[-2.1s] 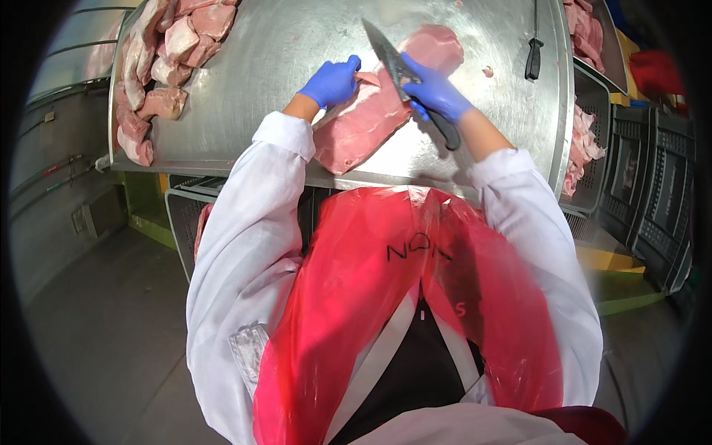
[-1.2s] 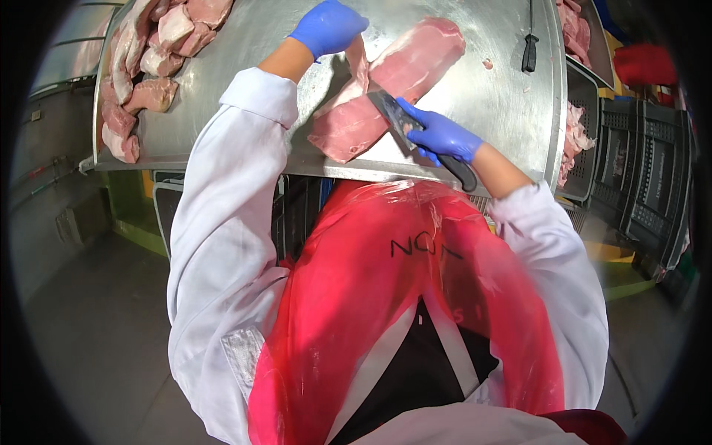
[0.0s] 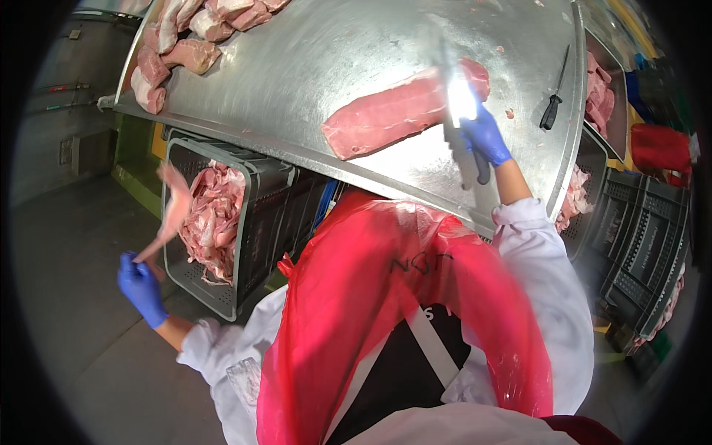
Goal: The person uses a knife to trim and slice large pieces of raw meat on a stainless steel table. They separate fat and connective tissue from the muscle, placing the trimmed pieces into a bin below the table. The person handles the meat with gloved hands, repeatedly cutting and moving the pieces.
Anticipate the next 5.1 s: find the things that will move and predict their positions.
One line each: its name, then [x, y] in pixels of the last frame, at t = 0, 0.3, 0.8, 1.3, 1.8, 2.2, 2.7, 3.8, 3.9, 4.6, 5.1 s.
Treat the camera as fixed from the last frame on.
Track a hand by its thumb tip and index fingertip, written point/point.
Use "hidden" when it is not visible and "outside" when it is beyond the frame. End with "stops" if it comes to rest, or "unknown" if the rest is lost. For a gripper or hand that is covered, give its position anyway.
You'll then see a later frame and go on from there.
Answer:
large black-handled knife: [464, 109] [493, 93] [480, 105] [495, 93] [477, 167] [481, 91] [450, 71] [433, 89] [440, 103] [418, 128] [424, 87]
lean pink pork loin: [403, 109] [403, 109] [431, 103] [422, 109] [417, 113] [412, 105] [400, 103] [389, 99] stops
strip of meat trimming with a wide end: hidden hidden hidden hidden hidden hidden hidden [416, 18] [413, 16] [363, 36] [337, 72]
left hand: [139, 259]/[133, 252] [296, 140]/[284, 120] [477, 67]/[473, 71] [469, 65]/[464, 66] [457, 51]/[447, 56] [450, 49]/[446, 52] [445, 41]/[441, 43] [414, 6]/[416, 4] [409, 4]/[411, 2] outside [312, 56]/[300, 43]
right hand: [458, 115]/[467, 85] [486, 92]/[508, 80] [470, 105]/[498, 102] [488, 93]/[515, 87] [479, 178]/[487, 146] [475, 89]/[497, 76] [446, 77]/[458, 59] [440, 96]/[426, 69] [444, 105]/[428, 76] [415, 127]/[400, 103] [422, 84]/[421, 59]

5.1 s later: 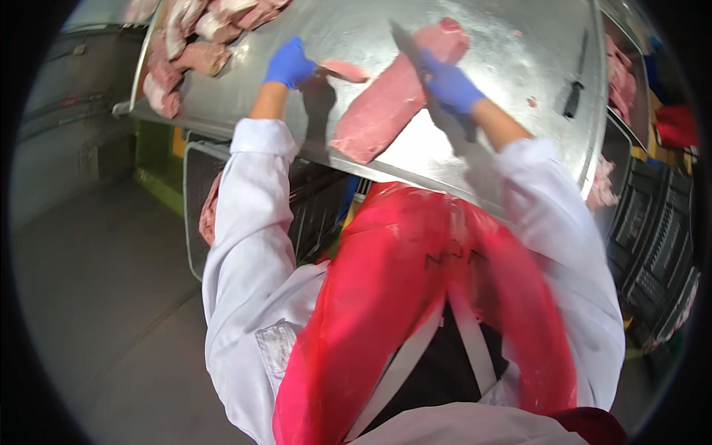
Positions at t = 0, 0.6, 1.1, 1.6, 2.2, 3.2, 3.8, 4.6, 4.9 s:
large black-handled knife: [431, 78] [418, 87] [418, 125] [434, 152] [481, 138] [456, 119] [448, 141] [544, 199] [554, 221]
lean pink pork loin: [397, 91] [397, 91] [397, 91] [397, 91] [385, 83] [423, 99] hidden hidden hidden
pink pork loin half: hidden hidden hidden hidden hidden hidden [467, 65] [467, 65] [432, 55]
strip of meat trimming with a wide end: [340, 71] hidden hidden [240, 163] hidden hidden hidden hidden hidden
left hand: [312, 58]/[299, 47] [377, 101]/[370, 98] [377, 98]/[375, 94] [198, 195]/[194, 201] [378, 100]/[349, 80] [405, 114]/[407, 95] [398, 110]/[384, 79] [523, 37]/outside [430, 63]/[416, 36]
right hand: [428, 76]/[423, 49] [417, 86]/[415, 57] [423, 132]/[402, 101] [445, 164]/[431, 135] [481, 153]/[482, 141] [468, 138]/[472, 135] [452, 149]/[458, 150] [542, 220]/[545, 214] [547, 234]/[549, 233]

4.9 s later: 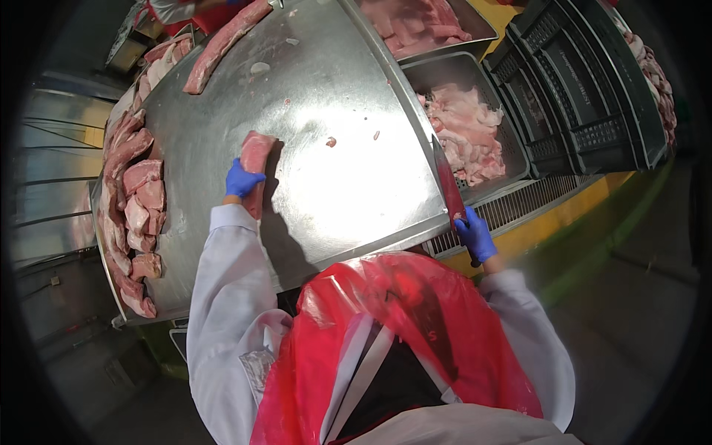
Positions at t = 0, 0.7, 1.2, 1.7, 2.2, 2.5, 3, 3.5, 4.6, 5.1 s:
large black-handled knife: [454, 200] [394, 167] [347, 178] [349, 176] [352, 177] [335, 174] [374, 168] [376, 159] [271, 131] [273, 182]
pink pork loin half: [255, 172] outside hidden hidden hidden hidden hidden hidden hidden hidden
long fat-capped pork loin: [145, 266] [145, 266] [141, 268] [153, 270] [165, 288] [173, 263] [249, 185] [252, 194] [282, 196] [282, 196]
left hand: [264, 175]/[246, 160] [286, 84]/[274, 75] [166, 257]/[160, 273] [161, 260]/[155, 270] [171, 282]/[171, 290] [179, 257]/[182, 243] [248, 223]/[228, 205] [241, 153]/[232, 152] [249, 132]/[243, 116] [247, 132]/[243, 118]
right hand: [455, 217]/[459, 214] [400, 181]/[401, 179] [347, 186]/[350, 183] [351, 183]/[355, 183] [353, 186]/[356, 187] [336, 186]/[339, 185] [371, 181]/[374, 179] [372, 175]/[374, 173] [260, 135]/[263, 112] [270, 192]/[273, 164]

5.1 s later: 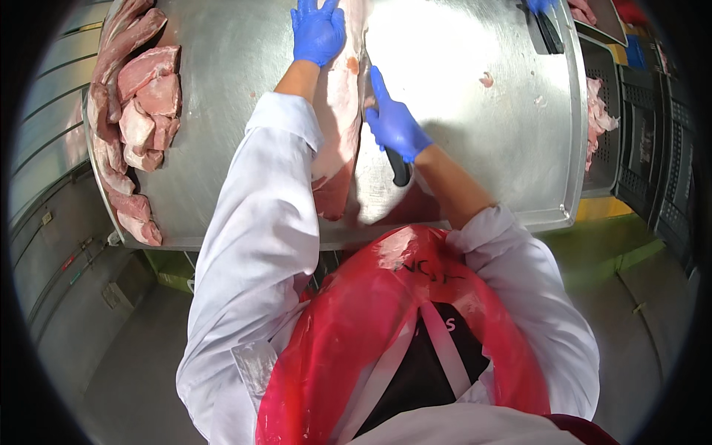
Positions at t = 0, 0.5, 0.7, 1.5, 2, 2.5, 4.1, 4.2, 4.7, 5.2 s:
large black-handled knife: [376, 100] [369, 90] [382, 123] [532, 201] [547, 160] [472, 46] [348, 167] [367, 186] [387, 148] [351, 168]
long fat-capped pork loin: [339, 100] [339, 100] [339, 100] [315, 86] [378, 92] [393, 87] [353, 176] stops
left hand: [338, 14]/outside [334, 104]/[318, 75] [330, 101]/[313, 75] [331, 93]/[330, 68] [405, 56]/[371, 35] [426, 47]/[415, 39] unknown
right hand: [370, 114]/[377, 73] [362, 88]/[358, 48] [376, 123]/[373, 89] [526, 223]/[545, 188] [543, 182]/[562, 145] [468, 51]/[477, 21] [344, 176]/[333, 146] [362, 193]/[347, 161] [381, 165]/[382, 117] [352, 183]/[344, 139]

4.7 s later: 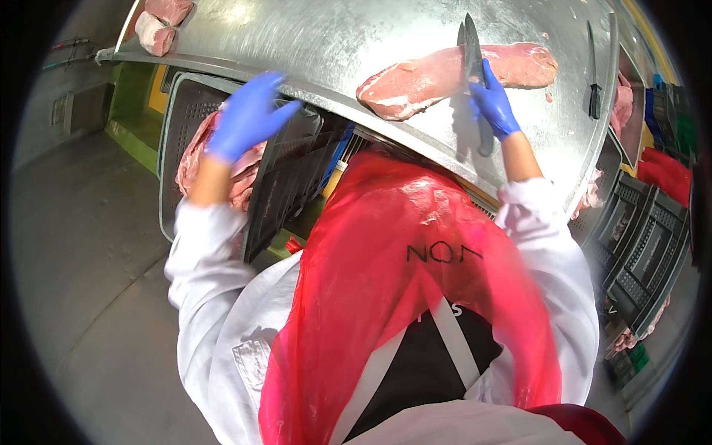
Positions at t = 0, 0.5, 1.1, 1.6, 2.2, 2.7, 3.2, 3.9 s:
large black-handled knife: [476, 80] [439, 76] [422, 130] [454, 82] [517, 72] [497, 44] [500, 55] [523, 72]
long fat-capped pork loin: [456, 73] [456, 73] [456, 73] [456, 73] [480, 88] [502, 105] [502, 105] [506, 112]
flat pink piece of meat trimming: hidden hidden [364, 67] [180, 158] hidden hidden hidden hidden
left hand: [296, 104]/[282, 71] [398, 58]/[393, 57] [370, 34]/[366, 31] [138, 192]/[139, 179] [399, 59]/[372, 48] [404, 28]/[373, 13] [384, 45]/[365, 32] [461, 51]/[457, 57]
right hand: [470, 85]/[484, 63] [435, 84]/[446, 56] [413, 125]/[407, 89] [447, 84]/[446, 52] [514, 83]/[524, 56] [484, 35]/[484, 8] [503, 63]/[488, 39] [517, 76]/[519, 44]

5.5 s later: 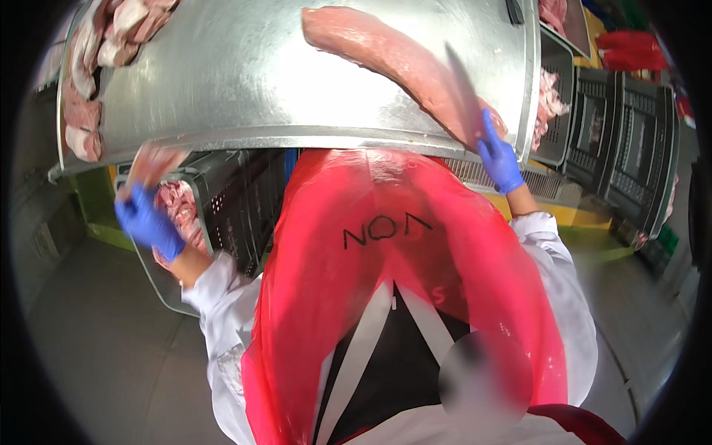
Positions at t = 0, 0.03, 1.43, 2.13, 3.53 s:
large black-handled knife: [473, 111] [484, 111] [538, 147] [512, 134] [458, 77]
long fat-capped pork loin: [409, 67] [409, 67] [355, 67] [367, 66] [395, 61]
small fatty meat trimming: [152, 167] [141, 180] hidden hidden hidden
left hand: [139, 179]/[141, 181] [127, 199]/[131, 203] [317, 89]/[307, 74] [458, 79]/[453, 75] [462, 25]/[461, 25]
right hand: [481, 143]/[484, 113] [485, 142]/[493, 112] [526, 157]/[549, 146] [506, 142]/[527, 124] [454, 72]/[463, 45]

